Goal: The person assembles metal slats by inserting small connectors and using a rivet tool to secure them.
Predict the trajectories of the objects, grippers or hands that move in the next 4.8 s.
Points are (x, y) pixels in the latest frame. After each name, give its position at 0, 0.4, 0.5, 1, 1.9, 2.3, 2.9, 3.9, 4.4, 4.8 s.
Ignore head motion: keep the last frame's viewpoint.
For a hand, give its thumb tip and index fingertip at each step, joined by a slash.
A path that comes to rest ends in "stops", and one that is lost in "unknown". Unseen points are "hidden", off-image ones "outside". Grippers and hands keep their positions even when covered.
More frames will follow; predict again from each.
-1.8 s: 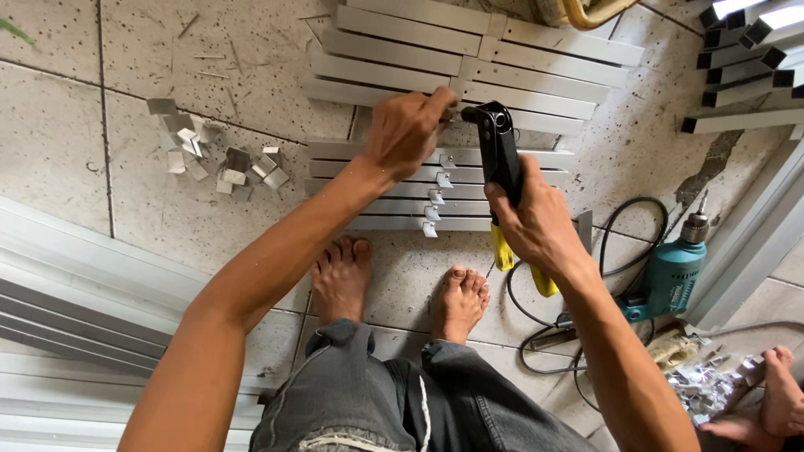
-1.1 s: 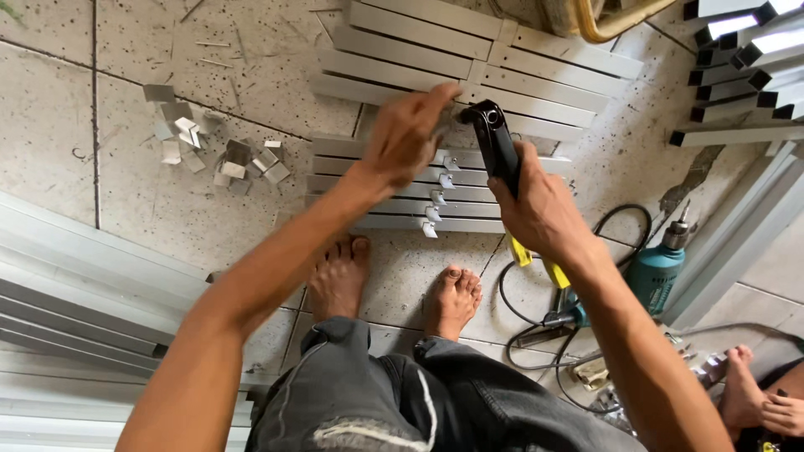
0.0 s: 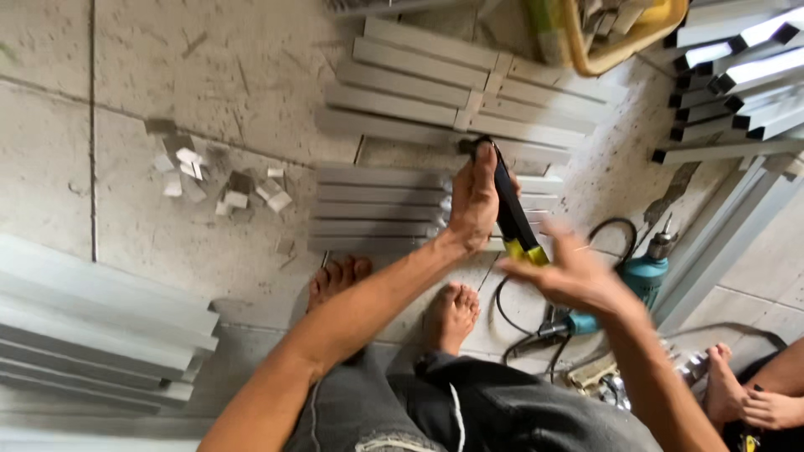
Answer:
black rivet tool with yellow handles: (511, 216) (504, 214) (516, 215) (501, 215) (503, 230) (415, 227) (427, 291) (414, 281) (422, 295) (549, 299)
aluminium slat: (442, 138) (441, 137) (447, 136) (444, 137) (450, 155) (449, 158) stops
small metal angle connector: hidden hidden hidden (455, 145) hidden hidden (455, 168) stops
left hand: (482, 144)/(507, 170) (485, 144)/(508, 177) (490, 144)/(505, 173) (490, 146)/(502, 177) (497, 173)/(517, 177) (431, 240)/(422, 221) (435, 313)/(402, 294) (443, 300)/(433, 276) (492, 325)/(462, 288) (553, 272)/(538, 251)
right hand: (507, 266)/(512, 252) (499, 272)/(513, 267) (497, 282)/(510, 275) (487, 270)/(499, 267) (472, 273)/(487, 288) (485, 186)/(483, 188) outside (537, 303)/(540, 292) (512, 318)/(511, 291) (503, 310)/(495, 286)

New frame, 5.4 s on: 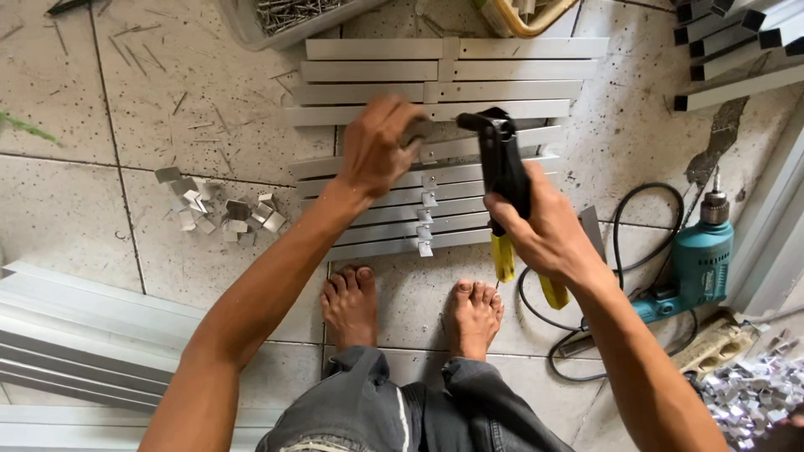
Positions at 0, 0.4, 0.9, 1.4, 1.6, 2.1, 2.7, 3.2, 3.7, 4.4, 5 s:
black rivet tool with yellow handles: (509, 195) (491, 183) (480, 168) (480, 172) (481, 180) (484, 179) (484, 179) (481, 181) (481, 178) stops
aluminium slat: (428, 112) (425, 113) (420, 112) (409, 113) (407, 114) (409, 117) (407, 123) (408, 119) (414, 114) (395, 113) (398, 109)
small metal angle connector: (439, 135) (426, 117) hidden hidden hidden (416, 118) hidden hidden hidden hidden hidden
left hand: (418, 140)/(420, 123) (415, 118)/(419, 121) (408, 114)/(415, 110) (445, 132)/(464, 136) (438, 103)/(481, 125) (439, 109)/(479, 139) (450, 114)/(480, 143) (442, 118)/(475, 145) (434, 111)/(477, 140) (434, 109)/(465, 145) (444, 111)/(481, 145)
right hand: (491, 200)/(502, 178) (477, 182)/(486, 164) (468, 179)/(484, 164) (461, 170)/(471, 96) (461, 209)/(488, 100) (491, 232)/(517, 232) (492, 230)/(514, 239) (484, 234)/(507, 240) (479, 232)/(499, 227) (493, 238)/(510, 246) (485, 241)/(510, 248)

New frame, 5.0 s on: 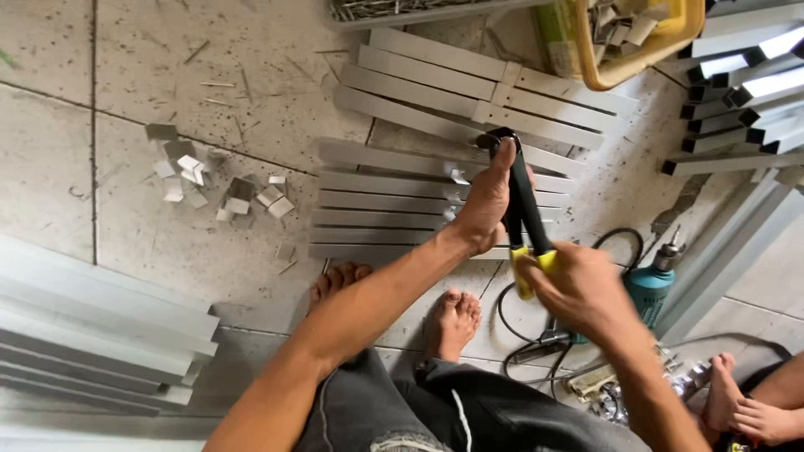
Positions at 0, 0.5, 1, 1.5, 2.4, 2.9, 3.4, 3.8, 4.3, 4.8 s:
black rivet tool with yellow handles: (525, 213) (513, 212) (510, 212) (512, 224) (515, 219) (516, 230) (508, 232) (503, 280) (422, 290) (394, 312)
aluminium slat: (461, 133) (459, 137) (459, 134) (455, 144) (460, 141) (460, 144) (460, 148) (461, 159) stops
small metal angle connector: hidden (472, 145) hidden hidden hidden (473, 153) (472, 159) stops
left hand: (508, 147)/(529, 186) (490, 141)/(529, 185) (491, 140)/(526, 181) (491, 145)/(525, 188) (494, 145)/(529, 191) (505, 160)/(524, 198) (511, 161)/(526, 209) (542, 226)/(539, 261) (435, 332)/(416, 307) (393, 333)/(372, 320)
right hand: (522, 279)/(539, 288) (491, 264)/(509, 277) (499, 250)/(500, 256) (499, 279)/(523, 258) (498, 262)/(508, 265) (493, 284)/(503, 280) (479, 271)/(487, 275) (467, 318)/(474, 323) outside outside

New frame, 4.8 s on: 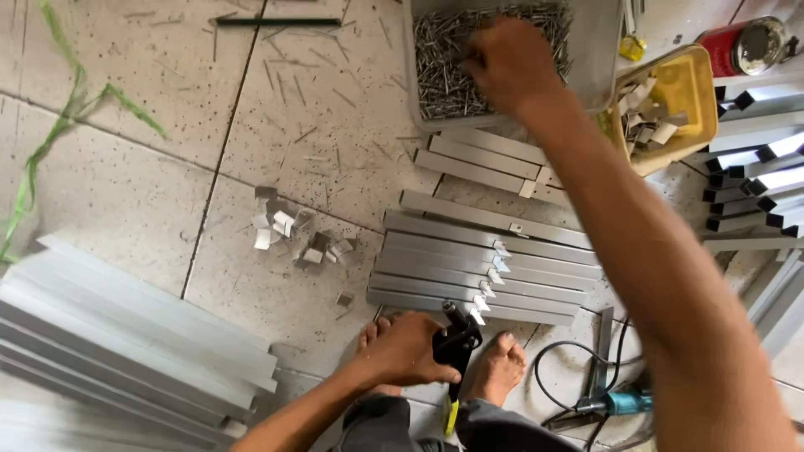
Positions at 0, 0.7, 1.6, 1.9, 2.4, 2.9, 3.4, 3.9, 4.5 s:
black rivet tool with yellow handles: (456, 355) (461, 348) (549, 368) (637, 354) (624, 290) (603, 267) (594, 258) (595, 265) (595, 270)
small metal angle connector: hidden hidden hidden (633, 260) (594, 228) (562, 201) hidden hidden hidden
thin metal rivet: hidden (595, 362) (529, 305) (637, 265) hidden hidden hidden hidden hidden
left hand: (456, 374)/(435, 361) (488, 363)/(484, 346) (595, 391)/(563, 358) (569, 272)/(572, 247) (543, 205)/(545, 203) (526, 184)/(551, 183) (549, 193)/(555, 183) (584, 201)/(590, 226) (569, 204)/(581, 231)
right hand: (468, 57)/(477, 54) (594, 357)/(594, 347) (555, 440)/(545, 340) (587, 363)/(581, 321) (610, 298)/(619, 289) (595, 267)/(596, 254) (587, 259)/(592, 240) (581, 286)/(620, 218) (572, 322)/(591, 311)

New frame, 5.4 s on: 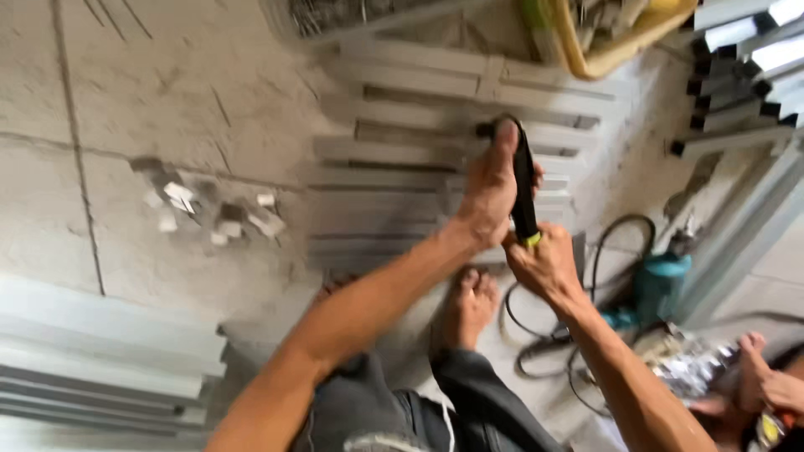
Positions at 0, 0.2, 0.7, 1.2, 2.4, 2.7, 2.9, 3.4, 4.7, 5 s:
black rivet tool with yellow handles: (525, 201) (525, 206) (521, 210) (513, 218) (513, 231) (511, 226) (525, 232) (518, 230) (412, 326) (414, 299)
aluminium slat: (461, 123) (460, 127) (458, 135) (460, 141) (462, 151) stops
left hand: (511, 126)/(532, 162) (513, 134)/(533, 168) (512, 136)/(531, 172) (504, 148)/(526, 187) (515, 163)/(519, 190) (517, 155)/(524, 190) (522, 156)/(526, 191) (517, 156)/(526, 163) (415, 350)/(396, 327) (419, 324)/(409, 305)
right hand: (512, 248)/(518, 256) (513, 265)/(530, 271) (505, 245)/(521, 259) (496, 256)/(506, 262) (489, 283)/(508, 262) (486, 265)/(497, 264) (519, 292)/(536, 267) (489, 280)/(501, 281) outside (463, 112)/(474, 114)

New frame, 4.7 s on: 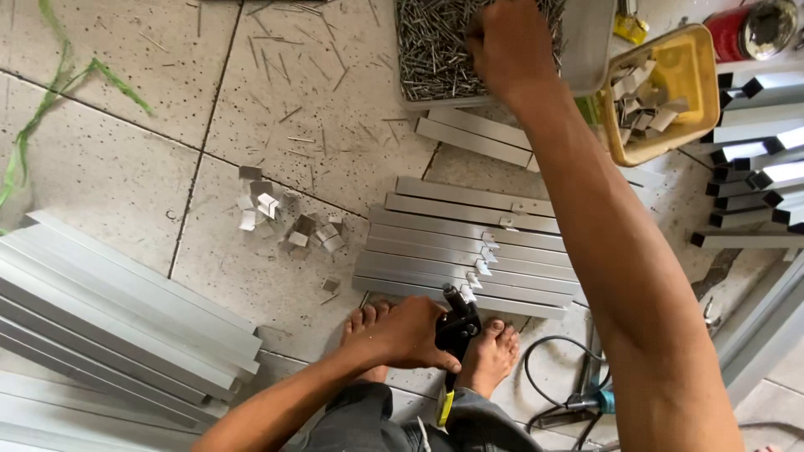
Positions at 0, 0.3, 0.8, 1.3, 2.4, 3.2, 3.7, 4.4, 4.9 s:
black rivet tool with yellow handles: (455, 345) (462, 320) (439, 321) (514, 366) (624, 282) (599, 246) (578, 233) (578, 260) (580, 260)
aluminium slat: (528, 159) (528, 159) (528, 159) (528, 159) (531, 163) (528, 161) (524, 161) (514, 191) (514, 190)
thin metal rivet: hidden (550, 134) (546, 353) (493, 320) hidden (559, 169) hidden hidden hidden
left hand: (455, 368)/(439, 345) (464, 342)/(455, 325) (464, 327)/(459, 314) (537, 393)/(513, 374) (542, 179)/(551, 166) (548, 161)/(556, 154) (578, 227)/(561, 200) (564, 192)/(582, 226) (563, 196)/(566, 230)
right hand: (465, 40)/(469, 37) (551, 162)/(561, 164) (560, 356)/(568, 348) (503, 410)/(524, 324) (608, 304)/(594, 293) (591, 258)/(590, 260) (572, 250)/(580, 253) (569, 307)/(575, 297) (577, 308)/(585, 315)

